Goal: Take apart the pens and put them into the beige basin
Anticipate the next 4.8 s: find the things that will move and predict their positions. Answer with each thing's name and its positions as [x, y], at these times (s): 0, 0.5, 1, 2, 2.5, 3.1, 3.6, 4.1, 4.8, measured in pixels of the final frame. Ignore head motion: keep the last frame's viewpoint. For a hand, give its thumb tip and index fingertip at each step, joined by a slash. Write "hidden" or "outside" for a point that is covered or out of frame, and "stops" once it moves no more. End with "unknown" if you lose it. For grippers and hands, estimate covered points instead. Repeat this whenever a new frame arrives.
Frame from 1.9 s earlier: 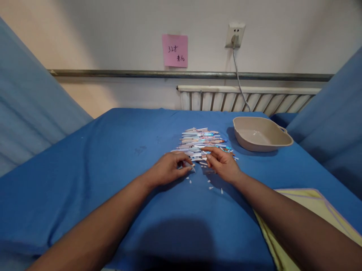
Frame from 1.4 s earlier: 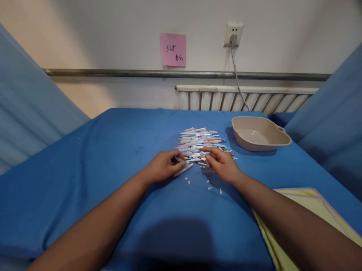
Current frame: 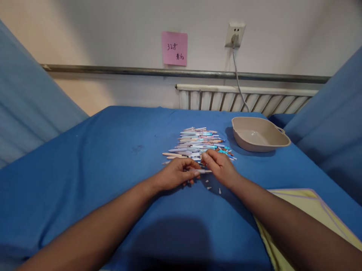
pale lavender pen: [198, 172] [202, 163] [192, 156] [192, 155] [191, 155] [192, 161] [195, 163] [193, 165] [191, 163]
left hand: [202, 174]/[201, 173] [199, 168]/[203, 167] [192, 160]/[195, 159] [189, 158]/[191, 157] [190, 159]/[191, 157] [194, 164]/[195, 163] [194, 166]/[196, 165] [194, 170]/[197, 166] [194, 168]/[195, 164]
right hand: [203, 155]/[204, 164] [231, 130]/[211, 144] [218, 172]/[215, 171] [217, 152]/[213, 153] [217, 152]/[214, 153] [206, 165]/[205, 160] [206, 164]/[204, 163] [204, 168]/[204, 168] [203, 166]/[201, 166]

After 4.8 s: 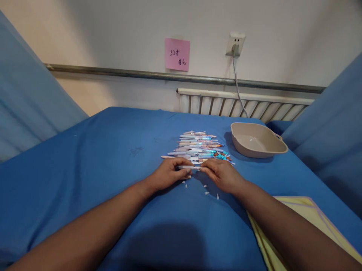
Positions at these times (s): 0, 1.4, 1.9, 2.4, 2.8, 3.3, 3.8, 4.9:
left hand: [193, 172]/[194, 168] [194, 172]/[193, 170] [192, 170]/[191, 167] [190, 168]/[191, 168] [188, 162]/[189, 161] [190, 164]/[190, 165] [187, 170]/[189, 169] [254, 144]/[250, 142]
right hand: [202, 170]/[200, 170] [202, 168]/[200, 164] [203, 169]/[199, 163] [201, 167]/[199, 162] [199, 167]/[198, 162] [203, 162]/[201, 160] [203, 165]/[209, 169] [221, 172]/[215, 176]

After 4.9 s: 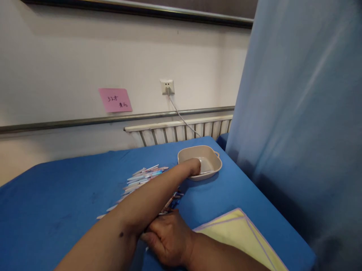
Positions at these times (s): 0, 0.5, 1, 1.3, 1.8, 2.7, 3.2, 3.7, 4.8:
peach pen: [114, 255] [114, 255] [114, 255] [114, 255] [114, 255] [123, 245] [128, 239] [132, 233] [114, 232]
left hand: [204, 172]/[202, 169] [144, 193]/[145, 194] [119, 232]/[124, 231] [113, 227]/[117, 227] [110, 242]/[114, 244] [129, 246]/[127, 244] [123, 229]/[124, 231] [137, 237]/[135, 241] [125, 236]/[127, 234]
right hand: [141, 242]/[146, 242] [172, 198]/[168, 209] [142, 223]/[141, 224] [154, 222]/[151, 224] [159, 223]/[155, 221] [151, 217]/[149, 217] [151, 210]/[151, 216] [149, 215]/[150, 219] [142, 232]/[138, 234]

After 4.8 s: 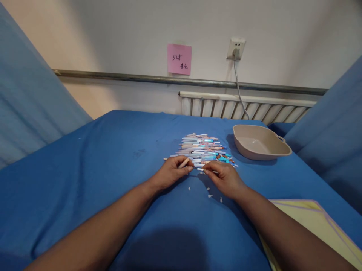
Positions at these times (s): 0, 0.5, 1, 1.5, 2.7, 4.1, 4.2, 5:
peach pen: [184, 163] [183, 164] [190, 175] hidden [195, 174] [183, 165] [183, 166] [195, 169]
left hand: [194, 169]/[193, 169] [195, 171]/[191, 164] [191, 176]/[192, 180] [192, 177]/[189, 181] [192, 173]/[193, 176] [188, 161]/[191, 157] [189, 161]/[191, 159] [196, 170]/[197, 169]
right hand: [206, 172]/[202, 172] [206, 177]/[191, 169] [211, 164]/[203, 158] [211, 165]/[201, 158] [206, 176]/[201, 176] [226, 166]/[223, 164] [223, 171]/[220, 168] [214, 164]/[208, 163]

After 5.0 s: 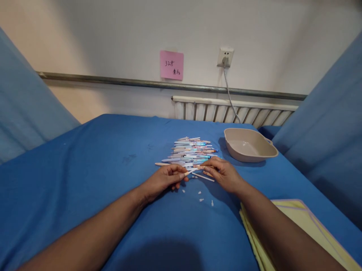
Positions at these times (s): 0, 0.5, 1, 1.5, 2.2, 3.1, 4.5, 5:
peach pen: [186, 174] [190, 177] [191, 180] [190, 183] [190, 183] [192, 183] [193, 173] [190, 175]
left hand: [187, 175]/[188, 174] [191, 181]/[192, 180] [191, 184]/[194, 183] [193, 186]/[195, 186] [190, 185]/[190, 179] [191, 182]/[192, 179] [191, 177]/[190, 184] [190, 182]/[188, 180]
right hand: [205, 168]/[199, 167] [199, 175]/[199, 174] [197, 179]/[198, 179] [196, 180]/[201, 188] [192, 185]/[194, 185] [194, 184]/[192, 184] [230, 172]/[228, 172] [227, 173]/[226, 172]

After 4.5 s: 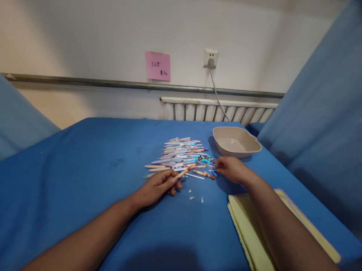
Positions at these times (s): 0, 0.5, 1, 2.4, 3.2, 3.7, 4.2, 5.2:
peach pen: [182, 174] [180, 177] [181, 177] [183, 183] [183, 184] [179, 187] [177, 186] [229, 124]
blue pen topper: hidden hidden hidden [195, 174] [194, 174] [196, 170] [194, 167] [240, 116]
left hand: [180, 178]/[181, 185] [180, 183]/[178, 181] [181, 183]/[180, 184] [183, 189]/[182, 190] [182, 190]/[182, 191] [182, 186]/[184, 191] [182, 183]/[182, 189] [232, 128]/[227, 131]
right hand: [220, 170]/[218, 170] [217, 171]/[216, 170] [210, 167]/[207, 165] [192, 170]/[198, 174] [193, 168]/[199, 173] [204, 157]/[193, 167] [195, 163]/[194, 166] [228, 149]/[219, 147]

